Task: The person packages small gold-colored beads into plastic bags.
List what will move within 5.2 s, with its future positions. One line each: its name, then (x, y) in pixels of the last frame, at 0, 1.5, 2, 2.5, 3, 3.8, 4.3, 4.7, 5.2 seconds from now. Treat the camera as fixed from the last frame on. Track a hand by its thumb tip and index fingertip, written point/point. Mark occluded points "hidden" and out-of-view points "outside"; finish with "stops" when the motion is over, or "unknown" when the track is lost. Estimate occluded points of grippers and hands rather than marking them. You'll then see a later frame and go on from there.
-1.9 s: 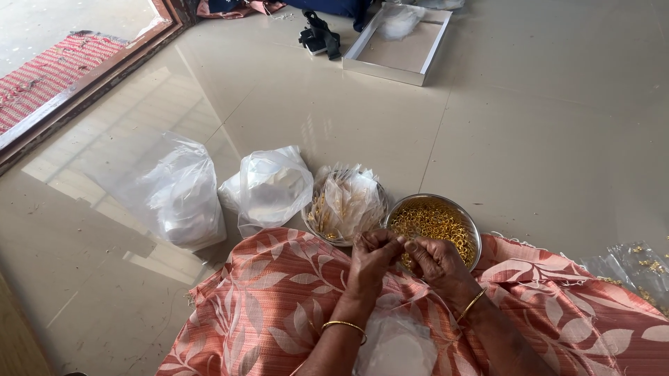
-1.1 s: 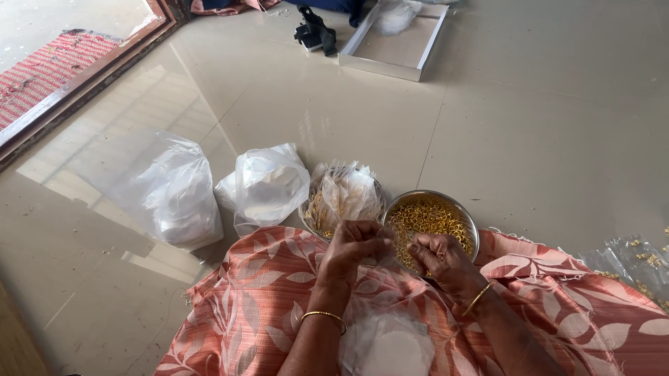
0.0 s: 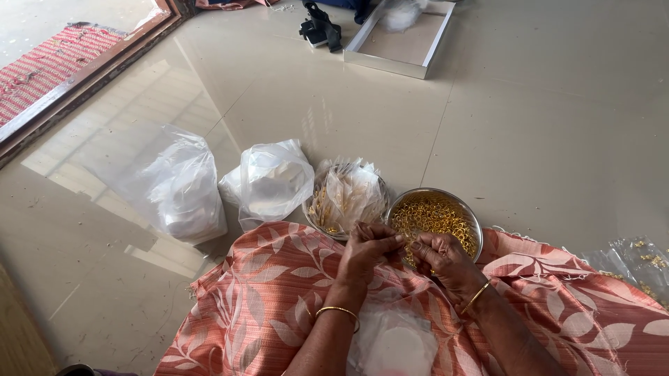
small clear plastic bag: (402, 257) (420, 244) (419, 248) (417, 246) (413, 245) (409, 249) (409, 255) (408, 246) (407, 264)
left hand: (400, 237)/(397, 237) (410, 237)/(408, 240) (408, 244)/(411, 239) (415, 243)/(412, 251) (409, 227)/(399, 252) (397, 229)/(396, 241) (410, 248)/(411, 246) (398, 225)/(396, 241) (407, 252)/(408, 246)
right hand: (410, 245)/(409, 256) (432, 236)/(419, 222) (421, 251)/(424, 224) (418, 239)/(416, 229) (417, 248)/(421, 219) (420, 250)/(418, 255) (416, 246)/(426, 264) (414, 252)/(411, 257) (414, 262)/(426, 272)

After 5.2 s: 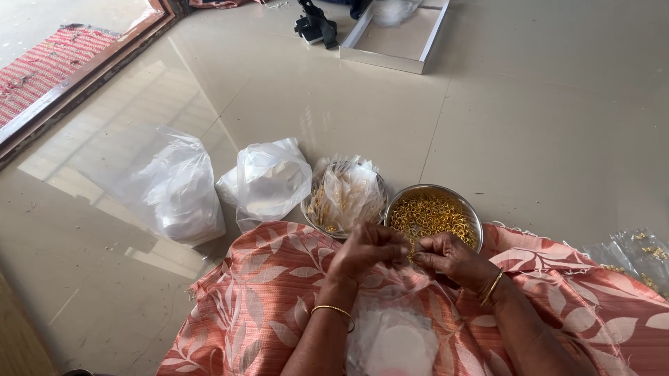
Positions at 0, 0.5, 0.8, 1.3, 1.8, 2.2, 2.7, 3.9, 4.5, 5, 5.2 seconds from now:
small clear plastic bag: (407, 261) (403, 252) (406, 248) (402, 252) (406, 256) (399, 248) (410, 250) stops
left hand: (407, 248)/(407, 242) (399, 228)/(400, 237) (396, 231)/(402, 230) (392, 225)/(391, 236) (407, 238)/(407, 232) (395, 226)/(397, 231) (405, 222)/(395, 237) (407, 236)/(405, 244) (405, 230)/(397, 247) (408, 233)/(406, 238) (403, 238)/(407, 230)
right hand: (414, 258)/(426, 268) (410, 251)/(404, 251) (414, 244)/(423, 258) (409, 246)/(405, 247) (412, 252)/(405, 256) (409, 249)/(405, 250) (419, 237)/(437, 245) (425, 240)/(427, 246) (416, 234)/(423, 252) (422, 243)/(423, 250) (417, 252)/(423, 257)

